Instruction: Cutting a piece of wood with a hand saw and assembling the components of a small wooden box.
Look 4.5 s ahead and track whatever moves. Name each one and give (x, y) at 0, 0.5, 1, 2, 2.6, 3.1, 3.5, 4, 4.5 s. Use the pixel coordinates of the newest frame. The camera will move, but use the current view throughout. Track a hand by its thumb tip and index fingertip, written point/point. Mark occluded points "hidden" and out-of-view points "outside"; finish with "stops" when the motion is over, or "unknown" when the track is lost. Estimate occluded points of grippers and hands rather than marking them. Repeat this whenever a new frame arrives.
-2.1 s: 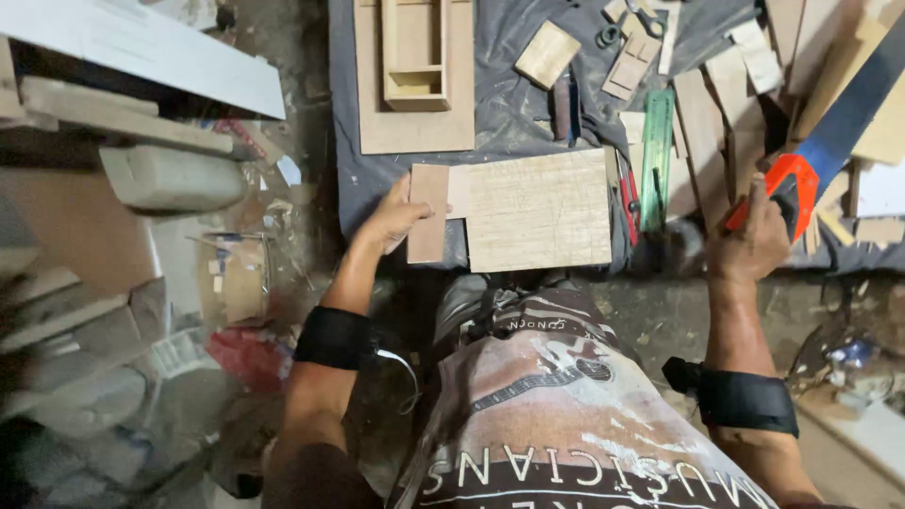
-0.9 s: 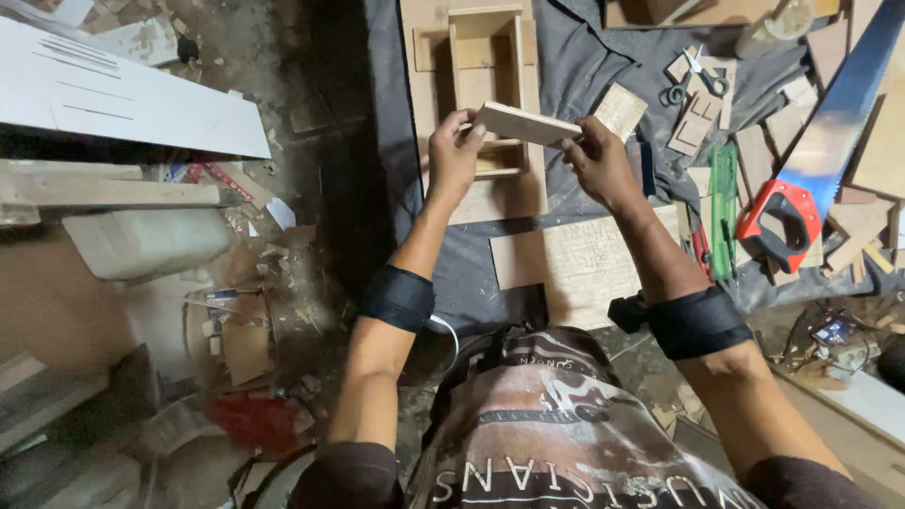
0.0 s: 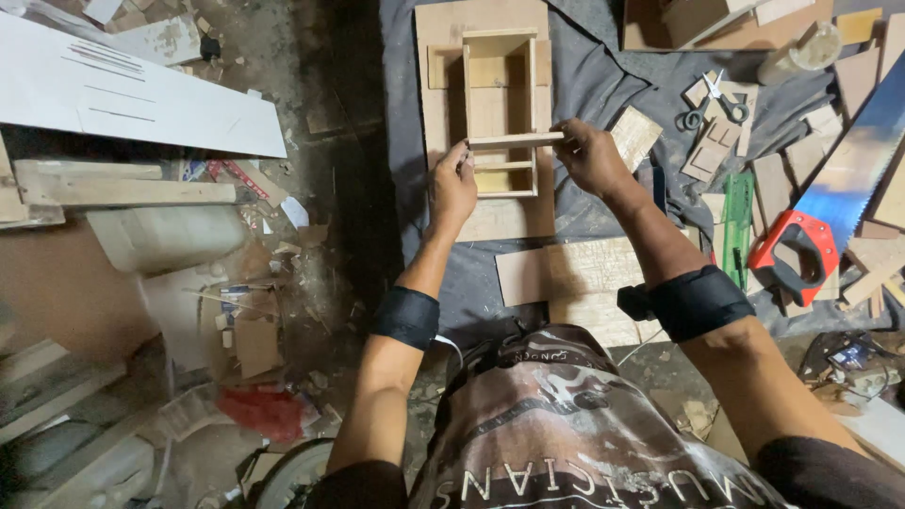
small rectangular plywood piece: (516, 141) (515, 127) (489, 157) (497, 153) (495, 138) (493, 133) (492, 133) (507, 119) (588, 113)
left hand: (471, 157)/(468, 140) (465, 163)/(459, 144) (461, 172)/(461, 151) (402, 230)/(397, 220) (400, 260)/(394, 250) (397, 270)/(391, 261) (397, 282)/(391, 272) (395, 299)/(390, 290) (398, 254)/(392, 244)
right hand: (557, 145)/(556, 134) (538, 122)/(536, 111) (494, 159)/(485, 138) (505, 157)/(500, 136) (503, 137)/(497, 120) (505, 129)/(498, 111) (503, 129)/(498, 114) (533, 115)/(533, 101) (622, 129)/(634, 119)

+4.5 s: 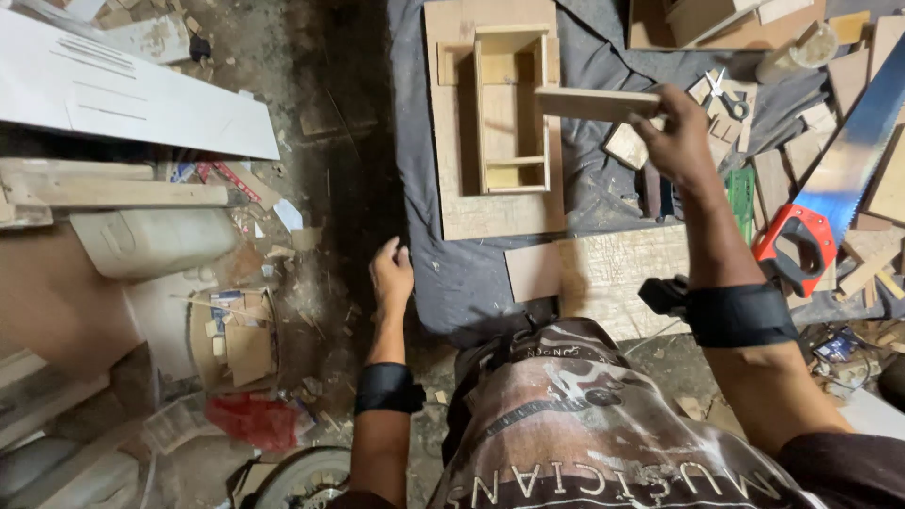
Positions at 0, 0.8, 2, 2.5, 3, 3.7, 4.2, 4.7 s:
small rectangular plywood piece: (598, 103) (535, 221) (522, 212) stops
left hand: (404, 249)/(397, 239) (484, 211)/(475, 195) (495, 211)/(476, 182) (490, 178)/(478, 148) (490, 198)/(492, 177) (482, 195)/(492, 184) (484, 204)/(492, 172) (483, 197)/(494, 184)
right hand: (631, 119)/(642, 109) (571, 223)/(566, 209) (548, 219)/(554, 180) (558, 192)/(552, 152) (558, 202)/(544, 166) (544, 200)/(539, 186) stops

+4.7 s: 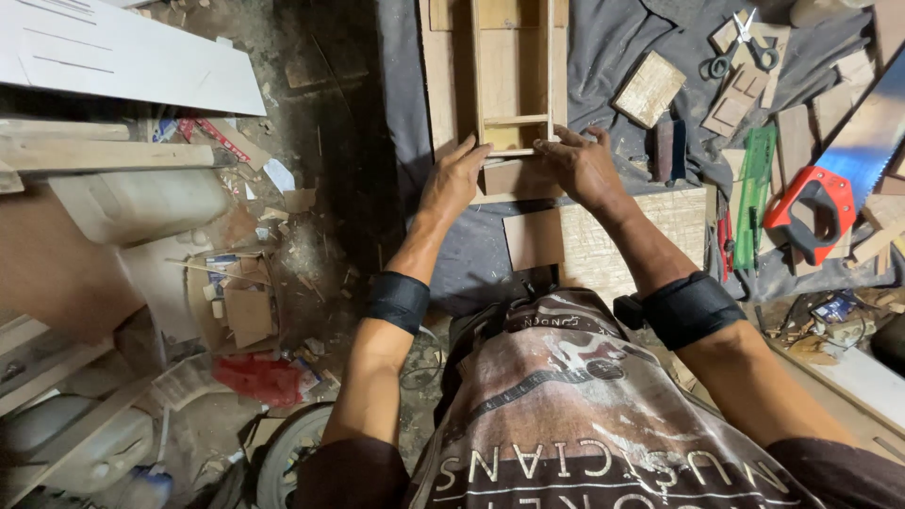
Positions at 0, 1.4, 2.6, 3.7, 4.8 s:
left hand: (479, 160)/(491, 145) (489, 162)/(491, 147) (482, 163)/(472, 156) (474, 160)/(484, 143) (524, 157)/(529, 152)
right hand: (544, 165)/(537, 144) (568, 181)/(582, 133) (543, 163)/(552, 155) (538, 160)/(525, 142) (560, 196)/(566, 153)

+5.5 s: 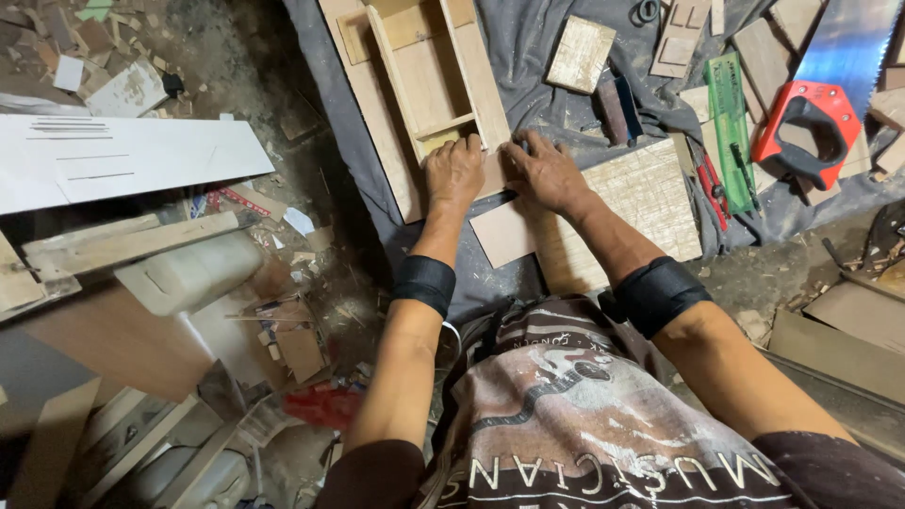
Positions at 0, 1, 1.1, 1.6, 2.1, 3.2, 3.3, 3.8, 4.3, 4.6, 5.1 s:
small rectangular plywood piece: (491, 173) (476, 163) (476, 163) (478, 161) (471, 162) (458, 164) stops
left hand: (478, 151)/(471, 151) (462, 176)/(468, 161) (469, 170)/(468, 161) (467, 162)/(467, 158) (454, 178)/(455, 137) (429, 182)/(423, 145) (427, 181)/(422, 145) (429, 181)/(412, 160) (432, 178)/(413, 160) (427, 181)/(410, 167) (430, 163)/(420, 165)
right hand: (510, 190)/(504, 143) (501, 157)/(506, 143) (499, 156)/(502, 143) (505, 153)/(507, 140) (502, 158)/(496, 141) (494, 157)/(496, 146) (492, 152)/(497, 147) (498, 156)/(495, 147) (495, 160)/(497, 148) stops

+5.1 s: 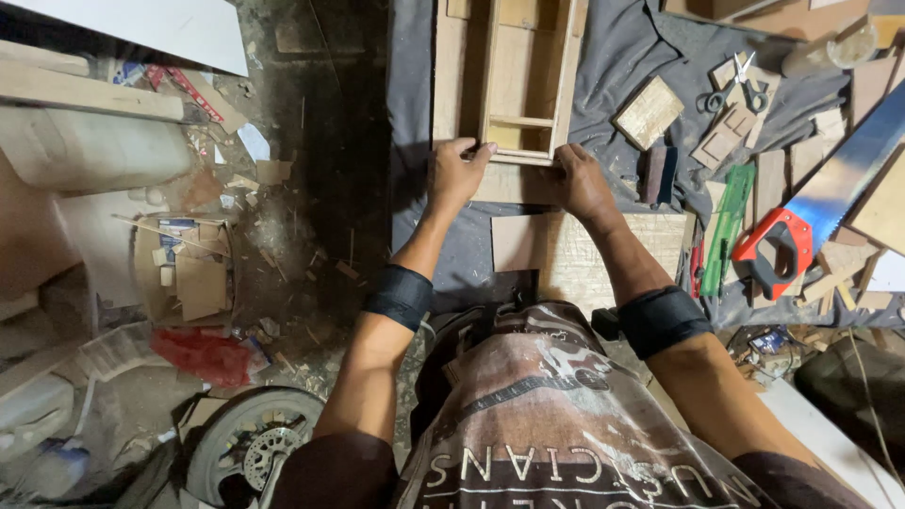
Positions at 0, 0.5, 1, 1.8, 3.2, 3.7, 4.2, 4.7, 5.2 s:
right hand: (545, 169)/(556, 161) (545, 168)/(555, 161) (548, 167)/(553, 157) (548, 173)/(555, 154) (546, 171)/(551, 160) (543, 170)/(552, 162) (540, 180)/(550, 166) (550, 157)/(550, 159) (551, 150)/(551, 155)

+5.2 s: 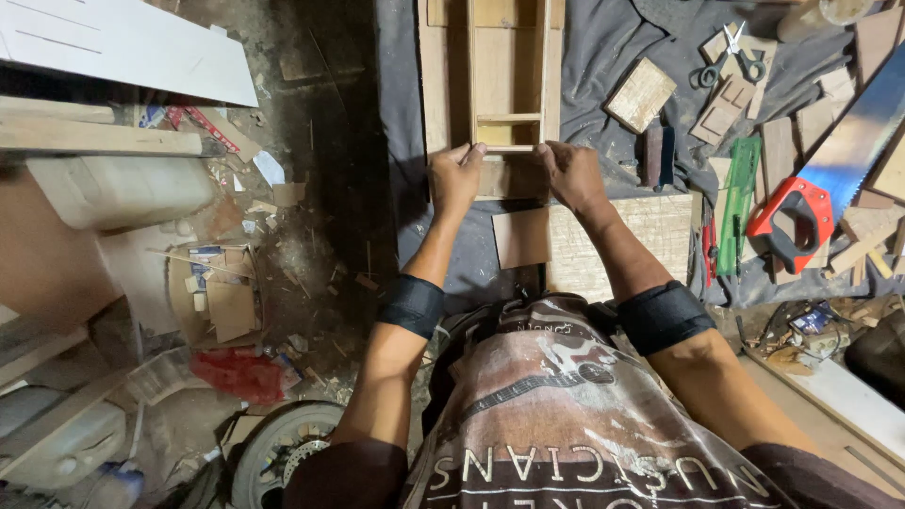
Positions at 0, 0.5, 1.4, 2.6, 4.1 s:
right hand: (538, 143)/(540, 148) (538, 151)/(543, 156) (540, 144)/(538, 149) (557, 146)/(549, 143) (553, 139)/(543, 134)

